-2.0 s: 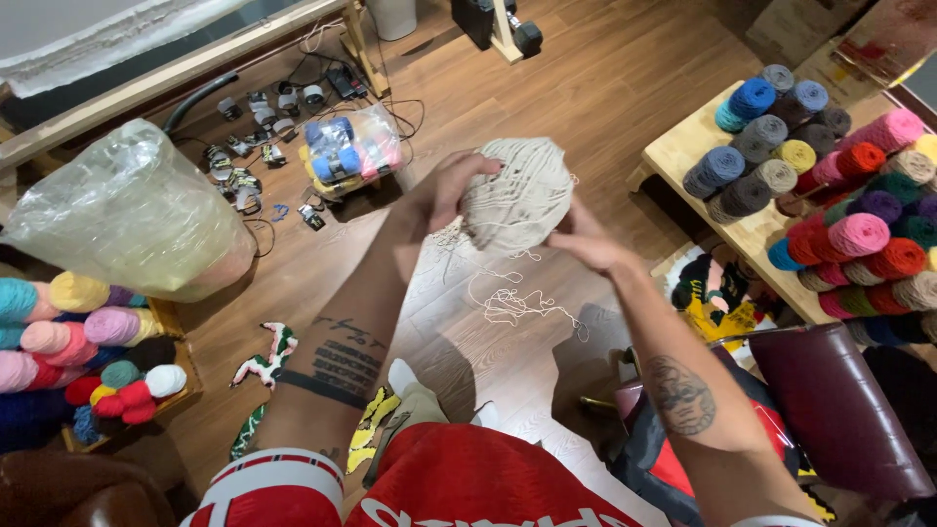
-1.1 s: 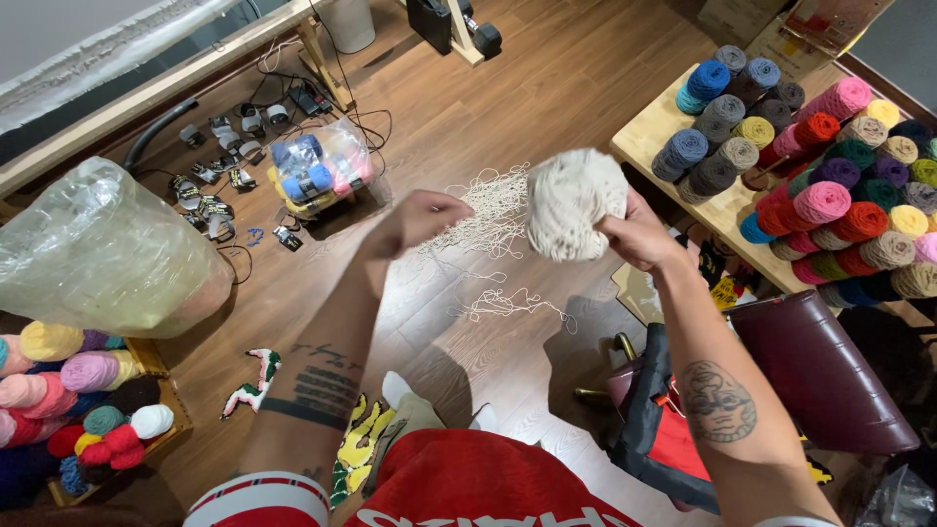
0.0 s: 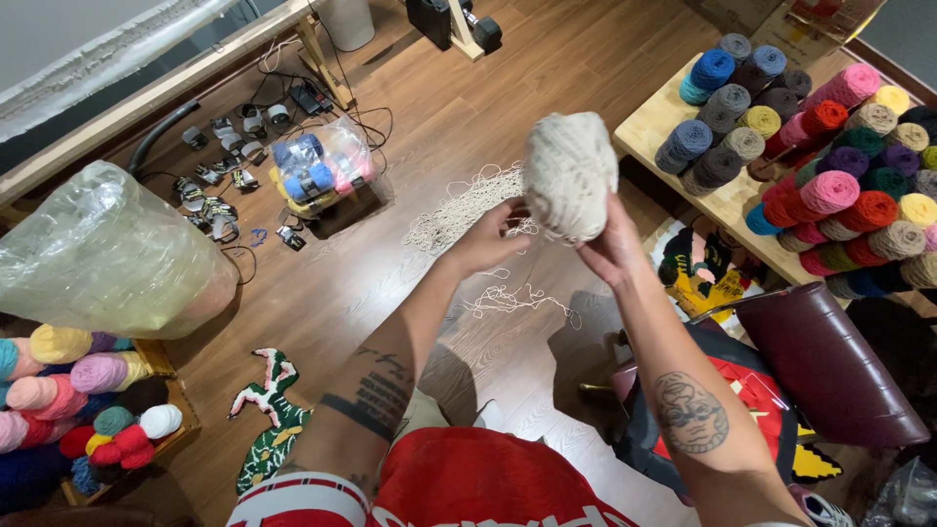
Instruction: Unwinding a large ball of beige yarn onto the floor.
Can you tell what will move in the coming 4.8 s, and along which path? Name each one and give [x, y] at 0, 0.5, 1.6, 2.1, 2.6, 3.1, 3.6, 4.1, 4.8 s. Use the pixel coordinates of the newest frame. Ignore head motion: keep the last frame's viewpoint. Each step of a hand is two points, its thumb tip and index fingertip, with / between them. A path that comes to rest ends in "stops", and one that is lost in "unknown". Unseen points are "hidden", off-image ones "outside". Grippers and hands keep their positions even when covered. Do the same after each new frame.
large ball of beige yarn: [570, 177] [583, 170] [595, 203] [532, 194] [491, 181] [444, 186] [480, 183] [428, 200] [475, 239]
left hand: [533, 241]/[538, 197] [532, 239]/[537, 232] [410, 206]/[394, 202] [522, 197]/[517, 189] [482, 167]/[477, 160] [433, 172]/[434, 167] [458, 148]/[459, 155] [416, 185]/[416, 180] [479, 201]/[479, 213]
right hand: [602, 170]/[567, 164] [615, 171]/[574, 163] [616, 196]/[616, 179] [564, 204]/[569, 174] [535, 254]/[532, 257] [595, 243]/[590, 239] [487, 272]/[515, 191] [566, 213]/[561, 222] [504, 249]/[515, 190]

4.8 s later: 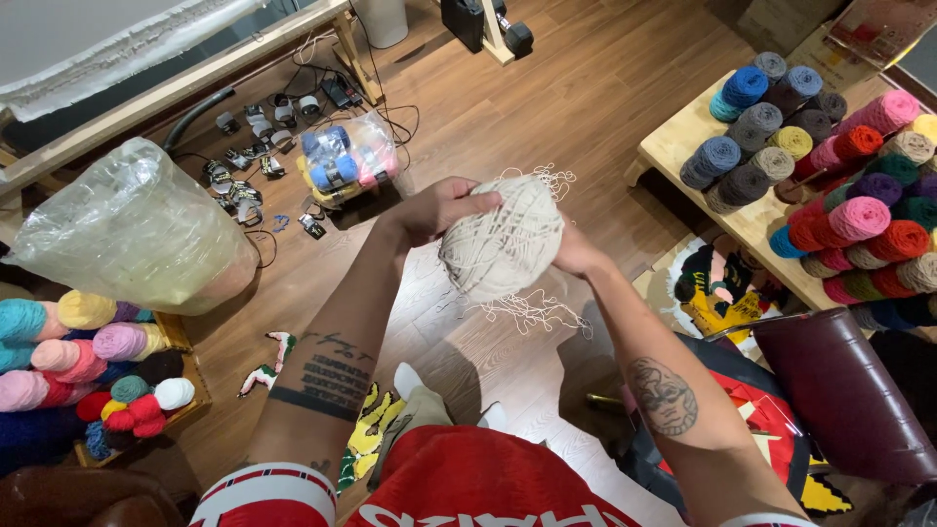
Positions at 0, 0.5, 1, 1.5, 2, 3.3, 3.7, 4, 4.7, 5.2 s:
large ball of beige yarn: [501, 239] [470, 207] [472, 154] [509, 167] [454, 141] [510, 207] [448, 190] [429, 169] [466, 223] [440, 186]
left hand: [508, 201]/[506, 213] [464, 176]/[468, 181] [454, 133]/[459, 130] [492, 116]/[495, 137] [449, 124]/[452, 113] [500, 178]/[510, 174] [428, 161]/[435, 156] [406, 141]/[417, 137] [458, 195]/[460, 198] [418, 156]/[422, 161]
right hand: [527, 251]/[542, 193] [546, 255]/[553, 209] [581, 232]/[578, 234] [535, 255]/[571, 176] [597, 211]/[587, 224] [496, 277]/[493, 231] [596, 215]/[589, 220] [601, 259]/[615, 232] [523, 227]/[521, 216] [564, 254]/[580, 236]

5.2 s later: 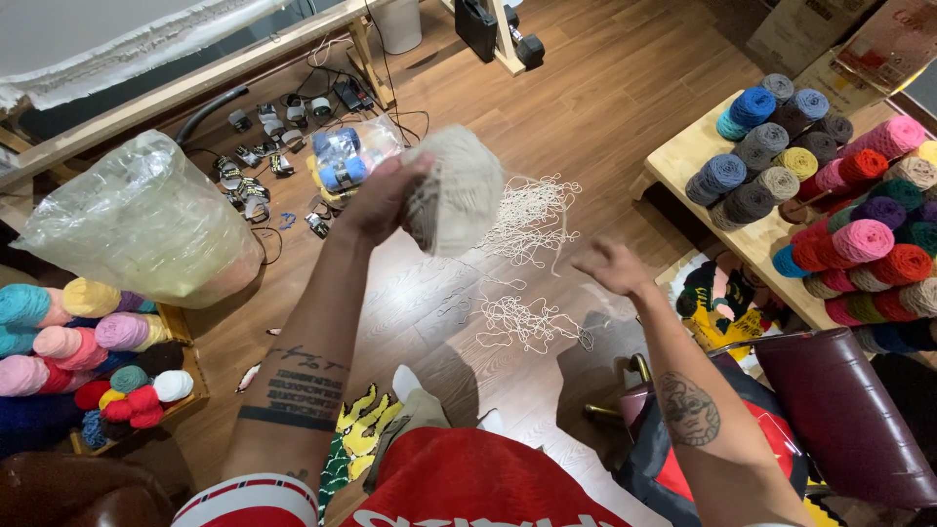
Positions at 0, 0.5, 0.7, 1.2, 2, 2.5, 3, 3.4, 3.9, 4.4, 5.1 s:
large ball of beige yarn: [452, 190] [471, 212] [462, 207] [457, 219] [487, 188] [560, 197] [641, 191] [707, 199] [654, 217] [608, 227] [633, 222]
left hand: [432, 159]/[435, 164] [462, 185]/[461, 188] [460, 184]/[458, 178] [469, 198]/[465, 194] [473, 175]/[474, 163] [522, 220]/[519, 195] [579, 217]/[579, 193] [585, 306]/[566, 315] [640, 223]/[622, 201] [613, 203]/[597, 181] [640, 193]/[618, 179]
right hand: [570, 262]/[586, 245] [543, 242]/[533, 242] [538, 247]/[535, 230] [541, 254]/[529, 264] [536, 238]/[523, 247] [555, 216]/[574, 177] [664, 209]/[674, 157] [711, 218]/[754, 186] [642, 236]/[683, 202] [709, 285]/[701, 295] [621, 297]/[620, 313]

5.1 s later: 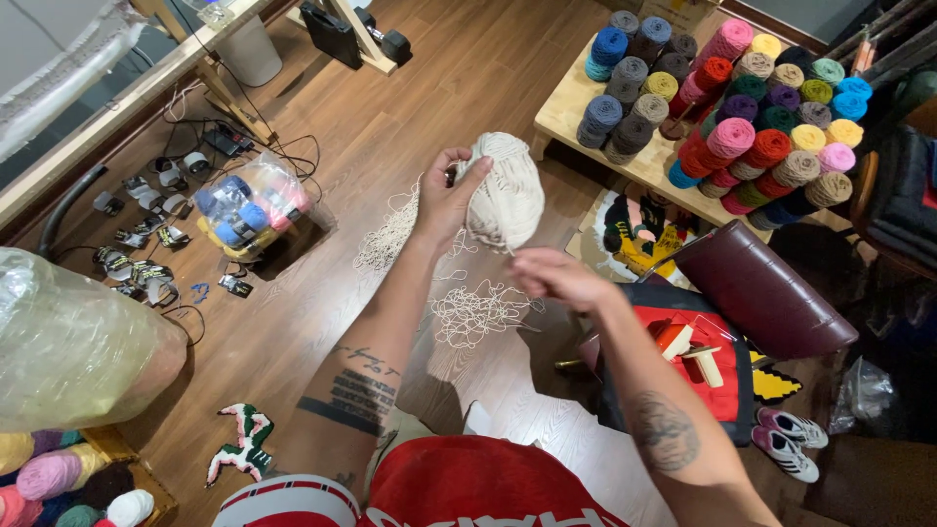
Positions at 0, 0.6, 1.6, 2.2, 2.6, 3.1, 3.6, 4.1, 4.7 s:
large ball of beige yarn: [502, 190] [518, 193] [496, 195] [469, 211] [443, 186] [475, 180] [470, 212] [429, 236] [427, 215]
left hand: [496, 162]/[478, 156] [503, 156]/[494, 152] [471, 155]/[467, 153] [441, 173]/[439, 164] [418, 174]/[406, 161] [451, 172]/[436, 159] [443, 176]/[443, 167] [420, 209]/[424, 190] [410, 187]/[411, 169]
right hand: [517, 262]/[520, 277] [483, 278]/[493, 244] [489, 242]/[519, 182] [501, 219]/[477, 207] [514, 248]/[510, 259] [472, 269]/[491, 205] [483, 247]/[510, 185] [494, 246]/[498, 239] [508, 264]/[528, 211]

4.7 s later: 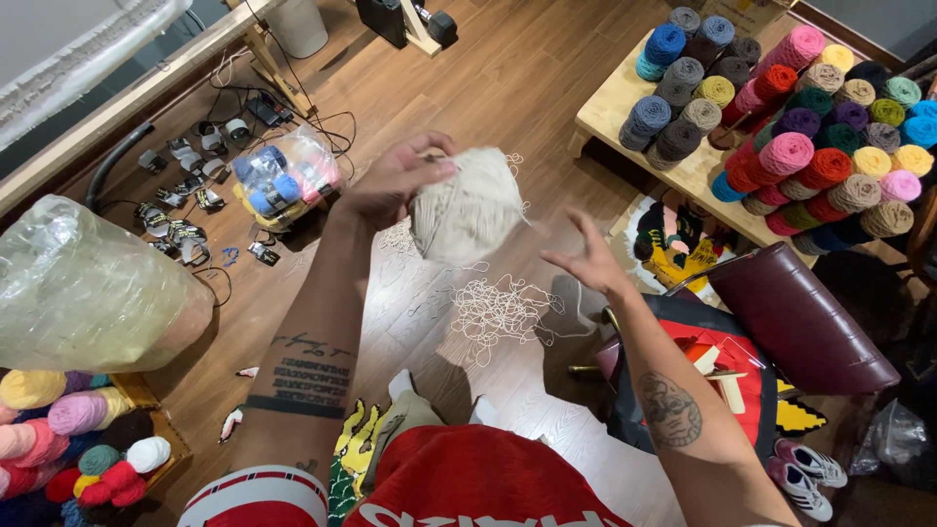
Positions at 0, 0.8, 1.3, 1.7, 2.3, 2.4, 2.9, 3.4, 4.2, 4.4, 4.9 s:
large ball of beige yarn: [466, 205] [484, 185] [458, 183] [483, 176] [478, 198] [460, 201] [473, 180] [426, 154] [447, 215] [444, 200] [503, 186]
left hand: [452, 174]/[453, 156] [473, 162]/[464, 138] [453, 160]/[442, 131] [471, 155]/[459, 131] [476, 178]/[472, 146] [464, 194]/[470, 164] [459, 161]/[456, 129] [405, 136]/[399, 112] [437, 185]/[453, 151] [440, 184]/[444, 150] [445, 193]/[443, 177]
right hand: [539, 259]/[564, 207] [471, 275]/[481, 223] [517, 270]/[531, 227] [449, 279]/[442, 244] [492, 227]/[531, 198] [498, 232]/[532, 192] [496, 234]/[512, 179] [559, 198]/[563, 226] [468, 239]/[459, 218] [498, 239]/[482, 187] [518, 203]/[531, 145]

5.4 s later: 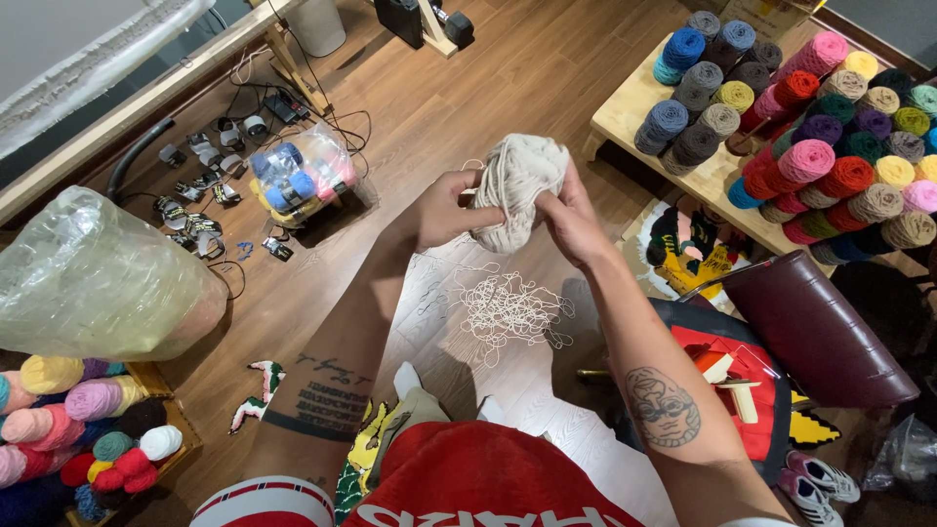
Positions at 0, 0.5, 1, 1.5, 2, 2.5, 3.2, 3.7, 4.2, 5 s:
large ball of beige yarn: [520, 190] [496, 184] [458, 161] [499, 172] [463, 182] [481, 168] [464, 141] [432, 147] [485, 157] [466, 163]
left hand: [506, 216]/[507, 190] [504, 188]/[493, 170] [461, 166]/[457, 149] [490, 177]/[490, 157] [454, 179]/[457, 169] [465, 160]/[474, 146] [451, 129]/[452, 110] [421, 127]/[425, 118] [475, 149]/[474, 132] [457, 155]/[459, 132]
right hand: [528, 194]/[545, 143] [488, 247]/[488, 226] [578, 269]/[583, 276] [467, 254]/[457, 262] [552, 244]/[571, 218] [491, 250]/[479, 262] [469, 252]/[498, 191] [549, 256]/[546, 261] [450, 260]/[437, 236] [481, 251]/[502, 198]

